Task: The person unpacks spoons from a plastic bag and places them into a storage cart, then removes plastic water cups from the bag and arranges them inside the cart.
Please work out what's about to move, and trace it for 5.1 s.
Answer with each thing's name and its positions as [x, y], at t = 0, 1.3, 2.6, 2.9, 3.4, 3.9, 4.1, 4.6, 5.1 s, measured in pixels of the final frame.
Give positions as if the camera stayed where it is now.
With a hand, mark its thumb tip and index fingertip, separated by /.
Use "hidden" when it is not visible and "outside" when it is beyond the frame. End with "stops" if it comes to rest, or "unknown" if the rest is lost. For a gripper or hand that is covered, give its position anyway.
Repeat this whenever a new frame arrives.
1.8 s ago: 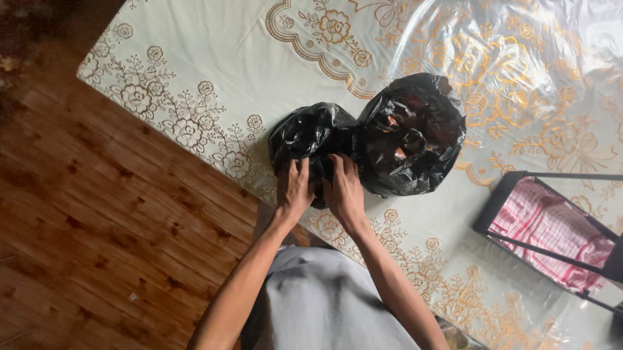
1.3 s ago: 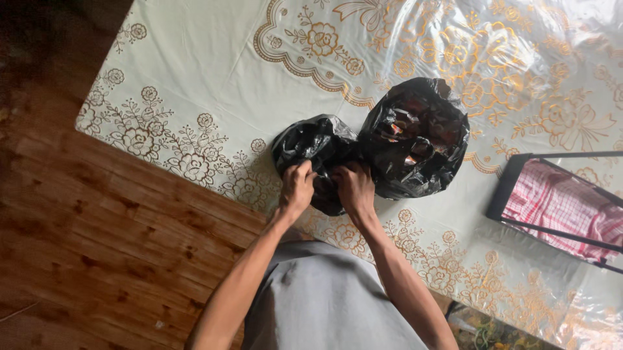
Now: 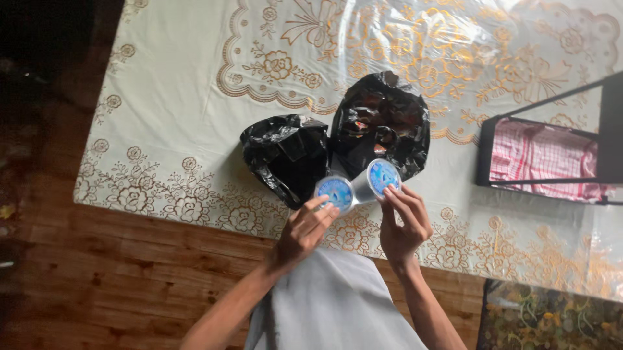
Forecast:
water cup with blue lid: [381, 179] hidden [360, 216] stops
water cup with blue lid: hidden hidden [299, 143] [305, 142] [360, 198] [393, 200] [401, 202] [406, 210] [393, 233]
water cup with blue lid: hidden hidden hidden hidden hidden hidden [260, 152] [234, 143] [328, 228]
left hand: [334, 215]/[338, 209] [288, 157]/[285, 151] [280, 141]/[250, 119] [298, 152]/[272, 122] [283, 139]/[259, 125] [251, 154]/[254, 137] [262, 150]/[243, 137] [246, 162]/[255, 145] [337, 240]/[334, 216]
right hand: [383, 196]/[386, 189] [342, 188]/[346, 190] [300, 146]/[317, 148] [319, 144]/[315, 153] [345, 227]/[338, 195] [369, 218]/[372, 192] [375, 217]/[380, 194] [378, 219]/[388, 198] [369, 242]/[396, 214]

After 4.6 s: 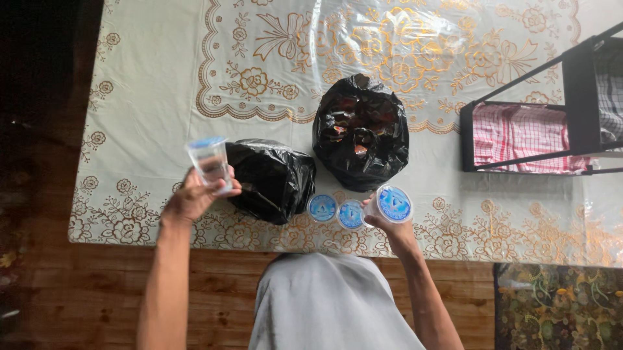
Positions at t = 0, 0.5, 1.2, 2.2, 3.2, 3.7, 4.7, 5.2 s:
small black plastic bag: [269, 180] [269, 180] [269, 180] [269, 180] [269, 180] [262, 176] [248, 152] [234, 159]
water cup with blue lid: [351, 215] [351, 215] [354, 205] [358, 198] stops
water cup with blue lid: [391, 205] [384, 229] [387, 216] [400, 222] [363, 228] [361, 228] [355, 228] [358, 232]
water cup with blue lid: [211, 163] [319, 233] [318, 223] [321, 224] stops
water cup with blue lid: hidden hidden hidden hidden hidden hidden [254, 198] [344, 218]
left hand: [225, 180]/[234, 162] [329, 244]/[323, 220] [330, 226]/[324, 211] [331, 226]/[322, 212] [327, 236]/[306, 206] [274, 170]/[276, 162] [250, 202]/[237, 186] [342, 230]/[336, 211]
right hand: [365, 218]/[373, 195] [361, 241]/[384, 209] [358, 226]/[371, 201] [372, 226]/[390, 204] [358, 246]/[372, 213] [377, 209]/[377, 205] [340, 234]/[350, 212] [338, 241]/[357, 199]

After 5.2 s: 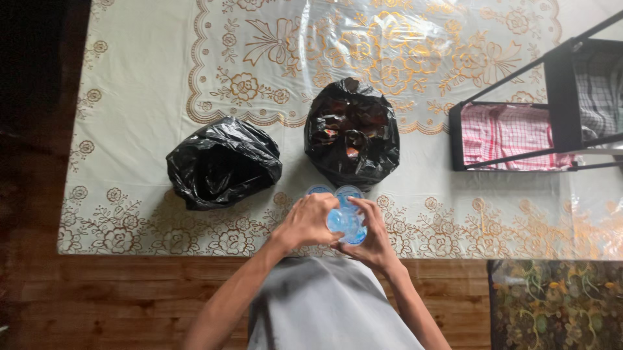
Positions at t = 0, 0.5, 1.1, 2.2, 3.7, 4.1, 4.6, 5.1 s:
small black plastic bag: [224, 164] [224, 164] [224, 164] [224, 164] [224, 164] [235, 180] [248, 188] [249, 175]
water cup with blue lid: [319, 192] [319, 192] [319, 192] [303, 204] [312, 202] stops
water cup with blue lid: [320, 228] [320, 228] [320, 228] [311, 231] stops
water cup with blue lid: [342, 220] [356, 238] [347, 237] [327, 220] hidden hidden hidden [328, 220]
left hand: [340, 232]/[334, 214] [329, 254]/[343, 195] [332, 240]/[344, 198] [330, 240]/[314, 194] [268, 186]/[266, 180] [247, 208]/[247, 191] [269, 208]/[265, 201] [267, 194]/[265, 196]
right hand: [336, 244]/[354, 201] [343, 246]/[354, 225] [336, 244]/[348, 220] [329, 233]/[328, 209] [305, 223]/[305, 197] [299, 222]/[302, 195] [295, 218]/[298, 191] [310, 209]/[312, 197]

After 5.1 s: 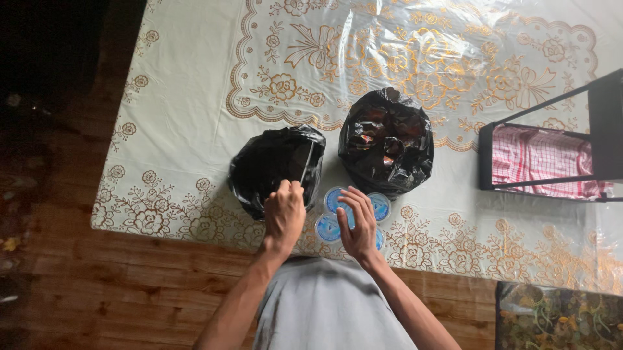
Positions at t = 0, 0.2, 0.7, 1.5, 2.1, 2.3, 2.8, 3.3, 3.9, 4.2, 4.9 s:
small black plastic bag: [277, 170] [294, 172] [294, 172] [294, 172] [294, 172] [294, 172] [294, 172] [294, 172] [315, 168] [322, 177] [320, 187]
water cup with blue lid: [336, 200] [336, 200] [336, 200] [357, 211] [401, 229] [417, 230] [410, 234] [356, 216] [339, 215] [357, 221] [363, 225]
water cup with blue lid: [377, 206] [377, 206] [377, 206] [391, 216] [436, 233] [454, 234] [449, 237] [393, 216] [369, 207] [380, 202] [384, 205]
water cup with blue lid: [374, 239] [374, 239] [374, 239] [388, 249] [442, 268] [462, 272] [458, 275] [398, 255] [378, 250] [392, 260] [404, 253]
water cup with blue lid: [328, 227] [328, 227] [328, 227] [355, 243] [401, 261] [417, 263] [412, 265] [359, 248] [344, 247] [359, 253] [368, 256]
water cup with blue lid: [349, 218] [349, 218] [349, 218] [373, 230] [419, 247] [436, 251] [430, 252] [376, 235] [360, 229] [380, 229] [386, 234]
metal spoon: [306, 167] [319, 186] [404, 202] [404, 218] [448, 231] [466, 234] [458, 235] [407, 224] [383, 216] [393, 222] [407, 225]
left hand: [296, 189]/[293, 192] [307, 199]/[304, 198] [346, 228]/[333, 204] [371, 226]/[359, 200] [420, 246]/[406, 220] [437, 251]/[420, 220] [432, 252]/[385, 217] [372, 226]/[313, 199] [359, 225]/[352, 216] [377, 231]/[370, 218] [385, 233]/[367, 219]
right hand: [338, 207]/[341, 196] [342, 208]/[343, 201] [392, 207]/[379, 211] [379, 229]/[397, 212] [425, 246]/[434, 231] [441, 248]/[448, 233] [435, 251]/[447, 233] [383, 233]/[395, 217] [362, 229]/[381, 211] [379, 237]/[392, 216] [389, 239]/[397, 233]

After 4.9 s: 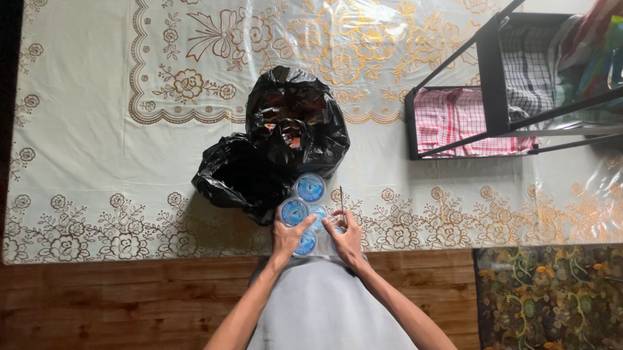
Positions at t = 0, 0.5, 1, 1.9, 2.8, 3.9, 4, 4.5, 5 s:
small black plastic bag: [241, 179] [241, 178] [242, 182] [246, 194] [261, 194] [411, 195] [418, 194] [466, 203] [457, 197]
water cup with blue lid: [294, 212] [293, 211] [295, 214] [302, 214] [320, 216] [442, 212] [447, 214] [490, 197] [491, 185]
water cup with blue lid: [310, 188] [310, 187] [312, 191] [321, 191] [343, 200] [510, 199] [517, 199] [572, 183] [579, 179]
water cup with blue lid: [336, 233] [342, 233] [337, 234] [346, 242] [350, 251] [487, 246] [496, 248] [546, 229] [540, 226]
water cup with blue lid: [304, 243] [305, 242] [312, 244] [317, 247] [327, 246] [452, 241] [459, 241] [503, 224] [493, 213]
water cup with blue lid: [316, 217] [318, 219] [320, 217] [326, 215] [341, 227] [450, 223] [455, 223] [493, 206] [488, 201]
metal spoon: [342, 204] [344, 202] [325, 196] [325, 199] [343, 204] [470, 204] [476, 205] [523, 187] [534, 179]
left hand: [314, 216]/[297, 205] [312, 213]/[297, 207] [313, 212]/[300, 208] [318, 211]/[287, 193] [333, 217]/[319, 196] [457, 214]/[441, 200] [462, 210]/[444, 198] [500, 193]/[480, 184] [481, 191]/[469, 189]
right hand: [324, 221]/[335, 214] [321, 216]/[340, 201] [313, 229]/[319, 189] [320, 225]/[323, 193] [331, 230]/[352, 192] [451, 222]/[468, 193] [459, 220]/[475, 191] [503, 205]/[518, 175] [505, 193]/[524, 174]

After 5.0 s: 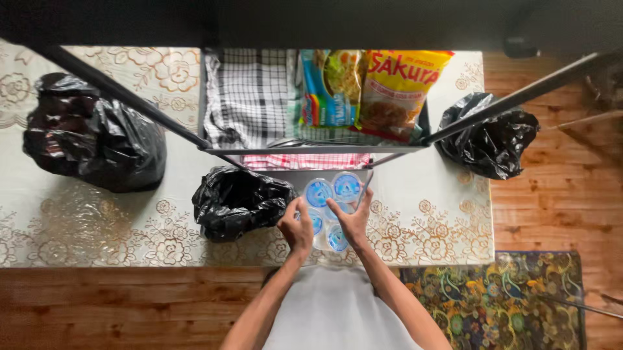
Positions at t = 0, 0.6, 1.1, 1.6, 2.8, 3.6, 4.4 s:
small black plastic bag: [241, 202] [276, 200] [268, 191] [318, 198] [372, 200] [407, 200] [421, 182]
water cup with blue lid: [338, 238] [329, 244] [321, 249] hidden [318, 261] [354, 241] [352, 234]
metal spoon: [365, 189] [368, 191] [371, 193] [371, 187] [360, 209] hidden [359, 212]
left hand: [300, 199]/[300, 197] [344, 212]/[339, 211] [296, 207]/[270, 202] [334, 246]/[339, 236] [318, 281]/[307, 259] [349, 246]/[344, 225] [343, 230]/[335, 230]
right hand: [329, 202]/[360, 183] [335, 201]/[356, 182] [357, 204]/[361, 197] [364, 206]/[356, 202] [371, 235]/[374, 224] [387, 208]/[378, 205] [358, 218]/[352, 211]

